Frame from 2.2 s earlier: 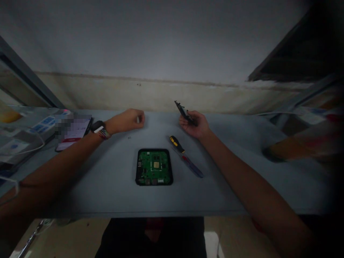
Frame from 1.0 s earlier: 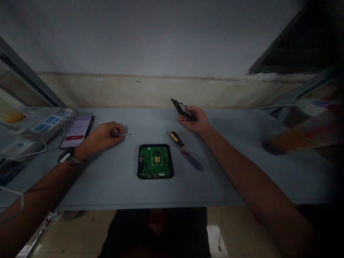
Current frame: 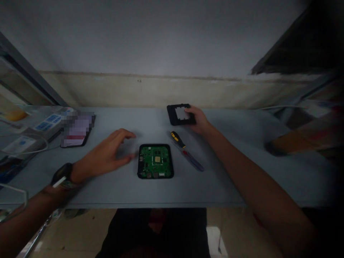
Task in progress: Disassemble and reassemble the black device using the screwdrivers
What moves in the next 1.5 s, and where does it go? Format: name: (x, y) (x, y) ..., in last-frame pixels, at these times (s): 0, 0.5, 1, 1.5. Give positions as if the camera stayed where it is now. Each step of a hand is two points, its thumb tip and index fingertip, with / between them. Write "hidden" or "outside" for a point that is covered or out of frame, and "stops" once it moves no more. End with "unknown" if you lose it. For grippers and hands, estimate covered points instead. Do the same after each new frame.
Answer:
black device cover with white label: (181, 115) (173, 119) (162, 125) (159, 127)
black device body with green circuit board: (156, 161) (159, 160) (164, 158) (165, 157)
left hand: (132, 155)/(134, 139) (149, 180)/(152, 144) (156, 179)/(156, 139) (157, 179)/(157, 142)
right hand: (183, 111)/(184, 110) (175, 117)/(178, 111) (166, 122)/(170, 119) (170, 129)/(174, 124)

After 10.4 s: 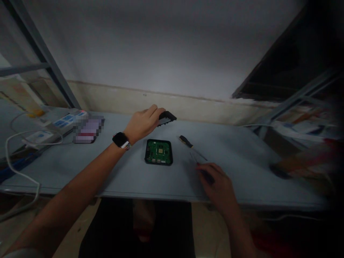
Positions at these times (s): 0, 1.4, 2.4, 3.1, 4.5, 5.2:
black device cover with white label: (166, 118) (158, 151) (158, 151) (158, 150) (158, 152) (155, 152)
blue and red screwdriver: (204, 172) hidden hidden hidden hidden (203, 161)
left hand: (157, 117)/(163, 111) (139, 132)/(144, 131) (149, 143)/(151, 141) (154, 166)/(160, 139) stops
right hand: (201, 170)/(196, 168) (158, 167)/(153, 143) (158, 166)/(154, 143) (162, 146)/(160, 141) (161, 163)/(154, 146) (153, 163)/(146, 148)

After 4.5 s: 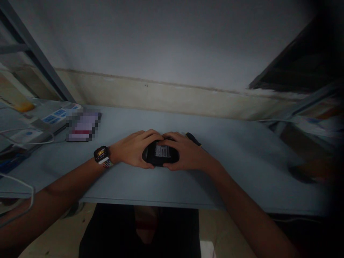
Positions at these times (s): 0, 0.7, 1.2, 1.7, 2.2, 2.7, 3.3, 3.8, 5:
black device cover with white label: (161, 152) (158, 153) (158, 153) (163, 150) (163, 141) (163, 138) (161, 139) (161, 141) (159, 135)
black device body with green circuit board: (161, 160) (158, 160) (158, 160) (163, 159) (163, 149) (163, 147) (161, 148) (161, 150) (159, 144)
left hand: (155, 169)/(164, 141) (156, 168)/(165, 140) (157, 166)/(167, 141) (155, 168)/(166, 136) (157, 159)/(161, 130) (156, 134)/(159, 135) (157, 133)/(158, 135) (158, 135)/(156, 139) (163, 150)/(160, 138)
right hand: (165, 165)/(157, 145) (156, 165)/(148, 148) (154, 165)/(147, 148) (170, 136)/(170, 137) (166, 144)/(163, 136) (166, 141)/(162, 134) (164, 141)/(162, 132) (165, 135)/(164, 133) (163, 142)/(162, 132)

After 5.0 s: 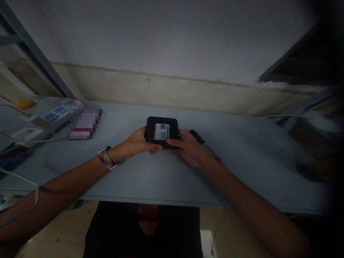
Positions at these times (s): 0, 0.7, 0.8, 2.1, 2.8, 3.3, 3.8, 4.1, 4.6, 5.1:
black device cover with white label: (162, 133) (162, 132) (162, 132) (167, 139) (165, 138) stops
black device body with green circuit board: (162, 142) (162, 142) (162, 141) (167, 149) (165, 146) stops
blue and red screwdriver: (222, 166) (222, 166) (222, 166) (222, 166) (222, 166) (222, 166) (225, 160) (223, 164) (225, 144) hidden
left hand: (166, 148)/(163, 136) (157, 125)/(154, 126) (157, 126)/(154, 126) (160, 157)/(165, 133) (157, 151)/(163, 132) (160, 149)/(164, 141) (161, 150)/(164, 148) (160, 149)/(163, 148) (162, 145)/(162, 147) (140, 110)/(136, 125)
right hand: (166, 141)/(164, 130) (167, 139)/(165, 128) (168, 137)/(165, 128) (173, 134)/(173, 127) (203, 116)/(196, 120) (220, 111)/(216, 115) (219, 157)/(219, 154) (219, 167)/(214, 160) (223, 146)/(220, 142) (208, 134)/(206, 134)

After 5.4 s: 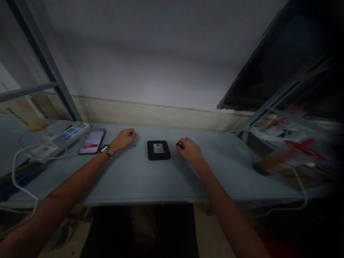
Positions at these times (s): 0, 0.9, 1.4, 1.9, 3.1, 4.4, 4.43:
black and yellow screwdriver: (180, 145) (158, 129) (145, 131) (146, 131) (150, 130) stops
left hand: (137, 134)/(135, 139) (131, 143)/(135, 144) (132, 143)/(135, 144) (132, 143)/(136, 145) (138, 145)/(138, 145) stops
right hand: (179, 145)/(179, 145) (159, 127)/(159, 119) (146, 131)/(150, 124) (147, 131)/(151, 124) (153, 128)/(158, 123) stops

